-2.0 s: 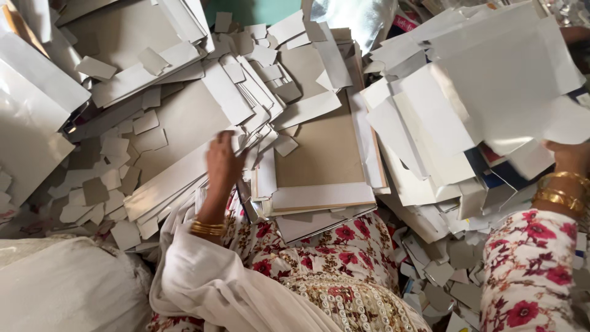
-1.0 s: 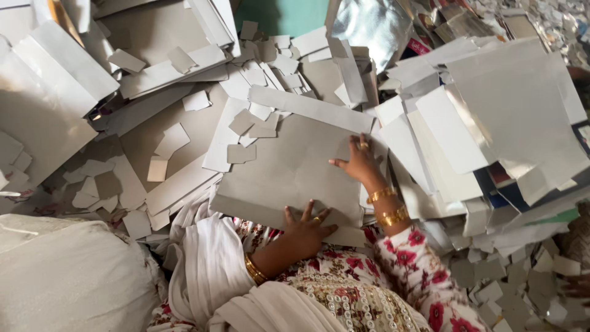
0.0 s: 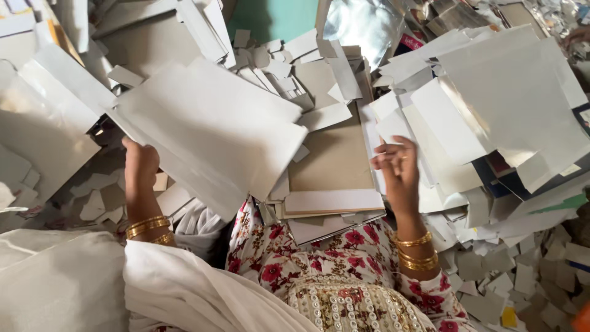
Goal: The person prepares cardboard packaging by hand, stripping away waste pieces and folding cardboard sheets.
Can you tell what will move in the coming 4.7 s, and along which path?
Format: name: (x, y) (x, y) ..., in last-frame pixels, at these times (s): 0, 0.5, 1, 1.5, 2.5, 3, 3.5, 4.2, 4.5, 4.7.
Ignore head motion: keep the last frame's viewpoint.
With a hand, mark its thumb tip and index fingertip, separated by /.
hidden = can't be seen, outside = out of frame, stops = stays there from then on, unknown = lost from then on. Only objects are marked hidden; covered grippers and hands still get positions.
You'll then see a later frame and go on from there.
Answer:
white cardboard box blank: (212, 134) (175, 98) (267, 85) (267, 115) (271, 99) (260, 109) (262, 110) (256, 108) (291, 105) (296, 119)
left hand: (141, 139)/(123, 126) (153, 107)/(144, 89) (304, 178)/(295, 136) (300, 193)/(287, 162) (310, 189)/(305, 159) (202, 156)/(188, 146) (249, 138)/(238, 112) (209, 144)/(200, 136) (299, 186)/(293, 172) (329, 206)/(325, 183)
right hand: (379, 158)/(390, 138) (279, 188)/(285, 148) (342, 140)/(334, 137) (328, 157)/(328, 149) (299, 157)/(294, 140) (288, 165)/(289, 145) (290, 169)/(291, 147) (290, 160)/(288, 148) (228, 148)/(229, 107) (255, 145)/(227, 137)

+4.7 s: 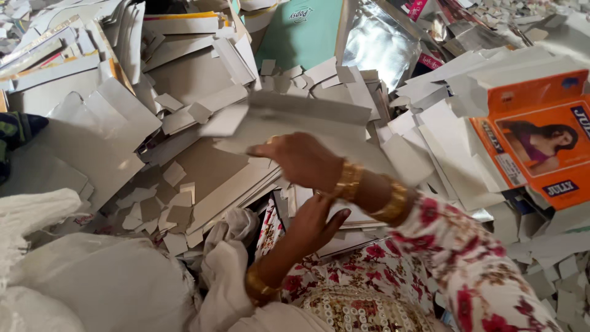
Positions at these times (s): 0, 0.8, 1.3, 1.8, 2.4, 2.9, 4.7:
white cardboard box blank: (309, 127) (362, 151) (354, 81) (340, 147) (321, 195) (325, 190) (517, 114)
left hand: (343, 208)/(339, 187) (329, 253)/(332, 223) (213, 127)/(200, 118) (204, 59)/(212, 43) (247, 158)/(245, 137) (251, 144)/(252, 128) (253, 172)/(242, 156)
right hand: (274, 153)/(250, 147) (454, 51)/(453, 47) (522, 55)/(529, 48) (439, 83)/(436, 80) (378, 175)/(377, 162) (387, 170)/(387, 156) (573, 150)/outside

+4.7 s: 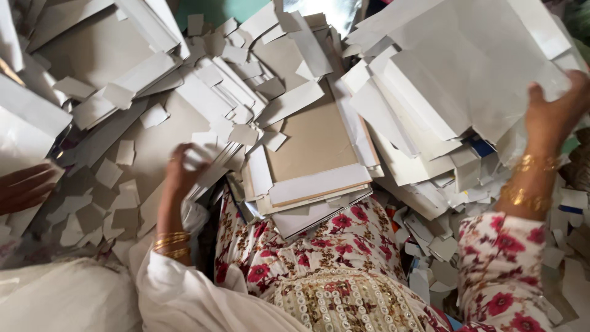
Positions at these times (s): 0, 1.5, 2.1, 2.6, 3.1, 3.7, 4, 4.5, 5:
grey-white cardboard box blank with flaps: (175, 138) (171, 150) (251, 89) (247, 151) (228, 147) (227, 155) (227, 155) (230, 156) (234, 152)
left hand: (208, 164)/(193, 147) (207, 179)/(186, 161) (274, 173)/(270, 125) (281, 193)/(284, 176) (278, 185)/(284, 180) (304, 215)/(289, 206) (306, 208)/(294, 165) (309, 213)/(298, 167) (316, 217)/(307, 169)
right hand: (534, 93)/(573, 75) (300, 168)/(298, 157) (319, 145)/(309, 146) (339, 139)/(326, 141) (301, 149)/(313, 127) (320, 145)/(328, 121) (307, 154)/(304, 135) (309, 171)/(313, 171) (317, 174)/(321, 176)

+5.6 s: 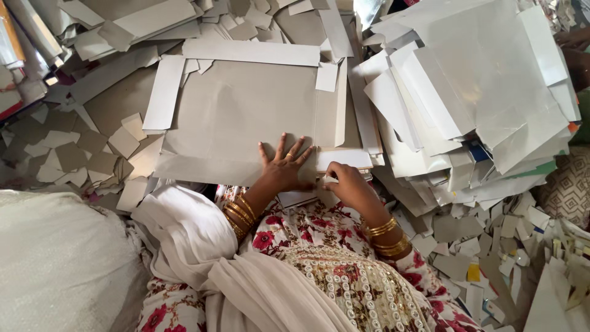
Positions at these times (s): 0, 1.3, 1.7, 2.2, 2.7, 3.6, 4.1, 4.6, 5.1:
grey-white cardboard box blank with flaps: (254, 111) (247, 126) (248, 117) (256, 106) (261, 113) (251, 110) (250, 118) (259, 132) (254, 130)
left hand: (317, 192)/(312, 147) (318, 187)/(312, 157) (315, 169)/(306, 132) (314, 168)/(305, 133) (313, 168)/(306, 134) (326, 113)/(321, 80) (326, 125)/(320, 97) (208, 84)/(173, 60) (165, 95)/(157, 92)
right hand: (326, 184)/(330, 174) (315, 94)/(328, 75) (331, 76)/(330, 72) (363, 24)/(369, 19) (347, 65)/(349, 57) (351, 96)/(355, 91) (342, 45)/(354, 26) (289, 117)/(295, 95) (294, 115)/(299, 95)

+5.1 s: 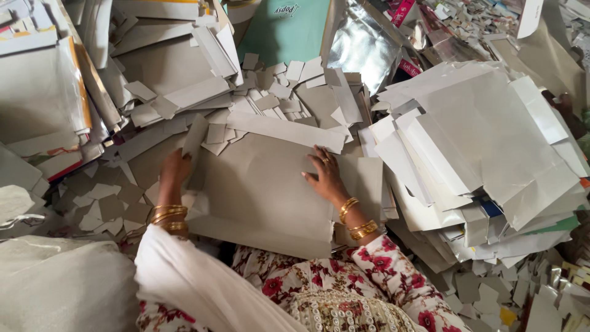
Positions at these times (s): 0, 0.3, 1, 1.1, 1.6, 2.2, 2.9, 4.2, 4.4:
grey-white cardboard box blank with flaps: (267, 184) (264, 165) (255, 103) (256, 105) (272, 102) (272, 127) (281, 139) (284, 145) (281, 148)
left hand: (190, 153)/(183, 150) (159, 132)/(161, 125) (166, 109)/(160, 96) (177, 113)/(170, 103) (204, 140)/(207, 137) (254, 193)/(267, 176) (315, 206)/(307, 204) (232, 164)/(231, 135) (207, 161)/(203, 142)
right hand: (305, 173)/(309, 155) (342, 153)/(340, 143) (318, 184)/(308, 142) (312, 180)/(295, 156) (340, 140)/(331, 121) (332, 125)/(319, 112) (341, 147)/(324, 138) (354, 154)/(334, 143) (357, 156)/(338, 146)

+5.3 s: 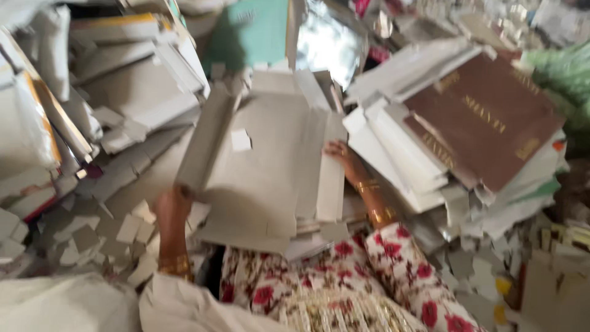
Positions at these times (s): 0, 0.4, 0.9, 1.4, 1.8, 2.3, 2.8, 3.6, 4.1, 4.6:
grey-white cardboard box blank with flaps: (267, 166) (268, 164) (263, 172) (264, 169) (249, 163) (328, 104) (434, 83) (472, 128) (471, 120) (471, 120)
small white cardboard scrap: (241, 140) (241, 140) (236, 158) (231, 174) (83, 159) (203, 149) hidden hidden hidden hidden
left hand: (197, 194)/(188, 192) (250, 160)/(229, 146) (249, 164)/(241, 150) (237, 173)/(215, 164) (94, 151)/(80, 167) (208, 139)/(238, 135) (318, 82)/(305, 69) (362, 166)/(361, 158) (306, 182)/(305, 174) (248, 182)/(244, 173)
right hand: (339, 160)/(325, 152) (330, 170)/(325, 155) (334, 166)/(322, 156) (325, 178)/(310, 175) (341, 150)/(338, 135) (405, 106)/(407, 91) (504, 102)/(517, 86) (533, 158)/(539, 153) (494, 70)/(534, 55) (422, 116)/(442, 103)

